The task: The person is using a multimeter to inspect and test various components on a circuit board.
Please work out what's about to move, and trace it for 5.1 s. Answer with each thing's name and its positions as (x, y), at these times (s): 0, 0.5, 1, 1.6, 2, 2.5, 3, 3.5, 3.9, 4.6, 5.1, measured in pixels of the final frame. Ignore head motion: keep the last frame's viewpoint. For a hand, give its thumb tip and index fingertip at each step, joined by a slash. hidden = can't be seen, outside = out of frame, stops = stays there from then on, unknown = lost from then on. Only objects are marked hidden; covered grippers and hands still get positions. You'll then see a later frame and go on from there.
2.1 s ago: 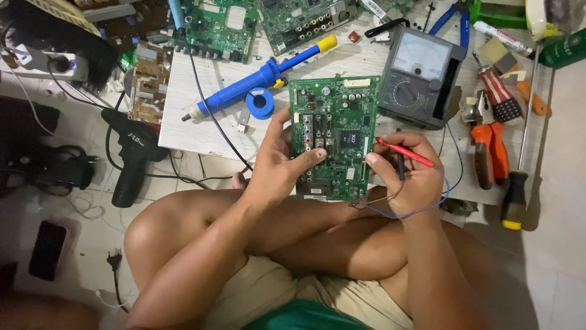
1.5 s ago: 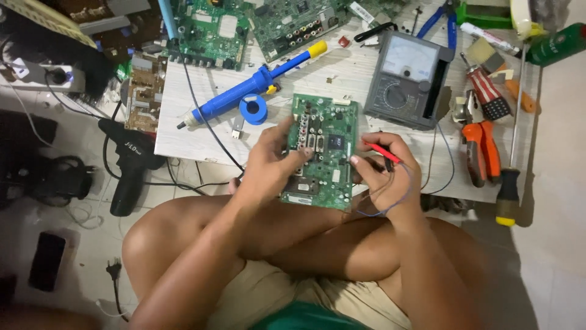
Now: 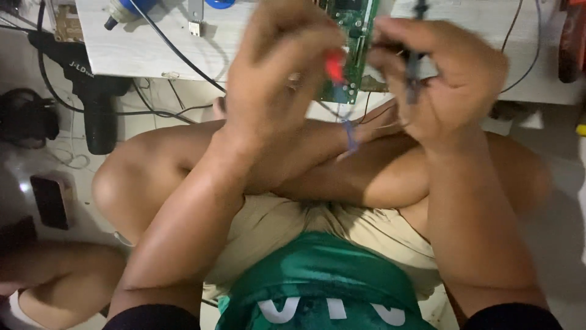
red multimeter probe: (335, 64) (258, 29) (279, 50) (297, 72) (301, 92) (317, 133) (325, 167) (292, 69) (295, 64) (265, 43) (254, 52)
black multimeter probe: (415, 53) (364, 73) (415, 62) (418, 65) (414, 71) (406, 75) (398, 86) (410, 55) (391, 44) (415, 43) (382, 71)
left hand: (325, 56)/(341, 40) (271, 37)/(267, 12) (294, 58)/(293, 36) (312, 82)/(317, 52) (317, 92)/(325, 75) (347, 146)/(339, 133) (323, 162)/(327, 164) (306, 72)/(308, 52) (314, 58)/(318, 42) (284, 47)/(282, 25) (276, 52)/(274, 36)
right hand: (371, 54)/(384, 23) (344, 125)/(347, 82) (383, 76)/(386, 50) (395, 67)/(396, 44) (387, 72)/(389, 54) (384, 79)/(392, 56) (382, 87)/(386, 65) (385, 53)/(393, 42) (373, 42)/(375, 28) (391, 41)/(390, 24) (355, 68)/(356, 54)

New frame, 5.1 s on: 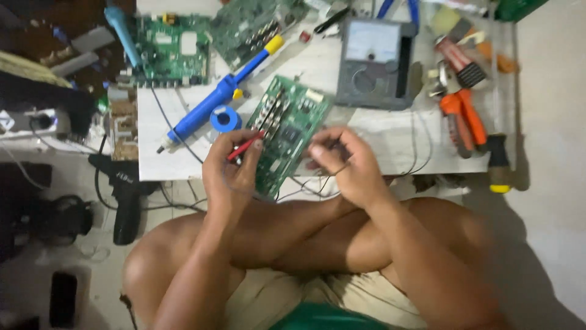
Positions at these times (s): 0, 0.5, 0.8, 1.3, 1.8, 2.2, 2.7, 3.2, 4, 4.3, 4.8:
green circuit board with square black chip and AV jacks: (280, 136) (280, 136) (293, 139) (277, 134) stops
red multimeter probe: (244, 146) (252, 153) (244, 165) (234, 148) (253, 155) (261, 163) (262, 164) (256, 158) (260, 159) stops
black multimeter probe: (333, 148) (355, 144) (353, 143) (350, 140) (326, 154) (322, 156) (322, 156) (322, 153) (317, 154) stops
left hand: (259, 144)/(257, 134) (266, 150)/(262, 145) (258, 169)/(259, 160) (251, 145)/(247, 134) (264, 155)/(264, 147) (272, 165)/(272, 156) (272, 168)/(272, 160) (267, 159)/(268, 151) (272, 157)/(271, 153) stops
right hand: (314, 148)/(314, 138) (332, 155)/(335, 140) (317, 151)/(322, 129) (331, 142)/(332, 132) (315, 151)/(308, 149) (308, 159)/(306, 154) (305, 157)/(304, 155) (307, 152)/(304, 149) (302, 153)/(300, 150) stops

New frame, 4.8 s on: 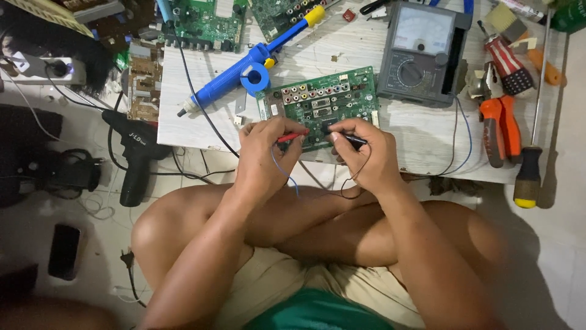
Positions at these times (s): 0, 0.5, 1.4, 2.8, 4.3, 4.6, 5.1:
black multimeter probe: (349, 138) (349, 138) (384, 130) (397, 136) (392, 134) stops
right hand: (336, 135)/(331, 132) (331, 139)/(328, 132) (364, 122)/(362, 117) (380, 133)/(380, 131) (374, 133)/(374, 130) stops

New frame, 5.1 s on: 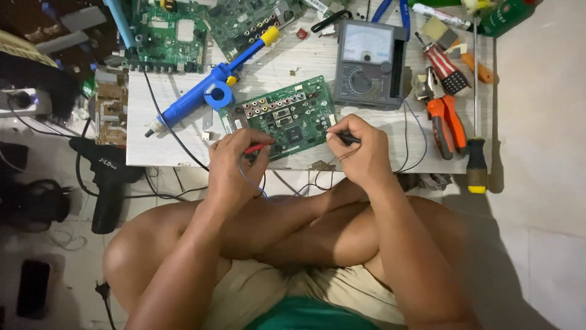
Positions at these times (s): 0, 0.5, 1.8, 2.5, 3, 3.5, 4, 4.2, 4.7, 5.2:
red multimeter probe: (257, 147) (256, 147) (219, 144) (223, 144) (220, 142) (220, 142) (220, 143) (225, 144) (228, 146) (227, 149)
black multimeter probe: (346, 138) (345, 137) (344, 134) (345, 134) (345, 132) (345, 132) (344, 131) (348, 132) (360, 133) (347, 138)
left hand: (267, 147)/(271, 142) (266, 150)/(268, 145) (230, 150)/(230, 142) (232, 149)/(233, 140) (230, 147)/(230, 140) (230, 148)/(230, 140) (232, 150)/(232, 141) (238, 152)/(239, 143) stops
right hand: (333, 137)/(331, 135) (334, 137)/(330, 134) (330, 133)/(326, 131) (331, 132)/(329, 131) (331, 132)/(328, 130) (332, 130)/(329, 130) (329, 132)/(329, 128) (333, 134)/(333, 130) (344, 134)/(341, 129) (329, 133)/(329, 129)

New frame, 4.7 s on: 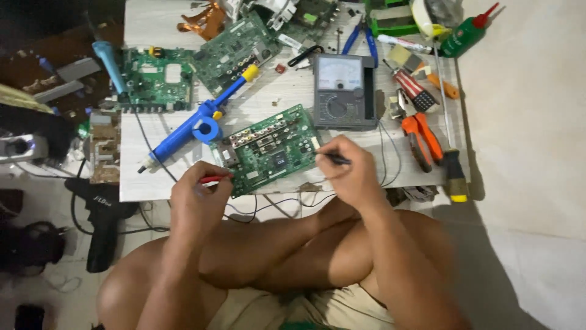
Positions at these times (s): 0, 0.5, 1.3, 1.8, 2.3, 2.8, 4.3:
red multimeter probe: (214, 179) (213, 182) (213, 181) (212, 182) (212, 182) (213, 181) (261, 161)
black multimeter probe: (336, 158) (324, 164) (322, 156) (315, 161) (314, 161) (315, 159) (310, 158)
left hand: (225, 184)/(227, 176) (223, 185)/(225, 177) (224, 186)/(224, 176) (224, 186)/(224, 177) (224, 188)/(223, 180) (224, 188)/(224, 178) (271, 160)/(270, 151)
right hand: (322, 160)/(319, 155) (307, 160)/(307, 156) (307, 157)/(305, 151) (298, 162)/(300, 157) (299, 161)/(299, 156) (301, 160)/(300, 155) (296, 160)/(296, 156)

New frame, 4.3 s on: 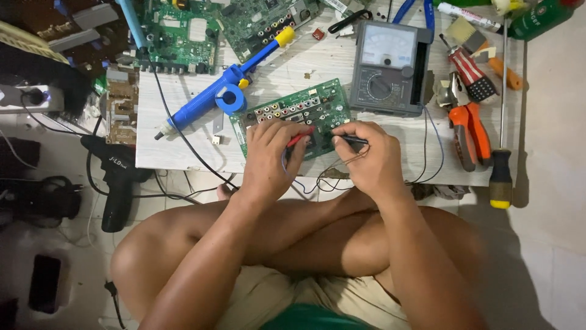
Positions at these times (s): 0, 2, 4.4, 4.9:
red multimeter probe: (299, 138) (303, 135) hidden (347, 174)
black multimeter probe: (353, 138) hidden (365, 107) (368, 171)
left hand: (309, 137)/(309, 127) (308, 139)/(308, 125) outside (231, 222)/(235, 210)
right hand: (336, 140)/(337, 134) (362, 117)/(357, 110) (350, 110)/(357, 98) (351, 184)/(349, 168)

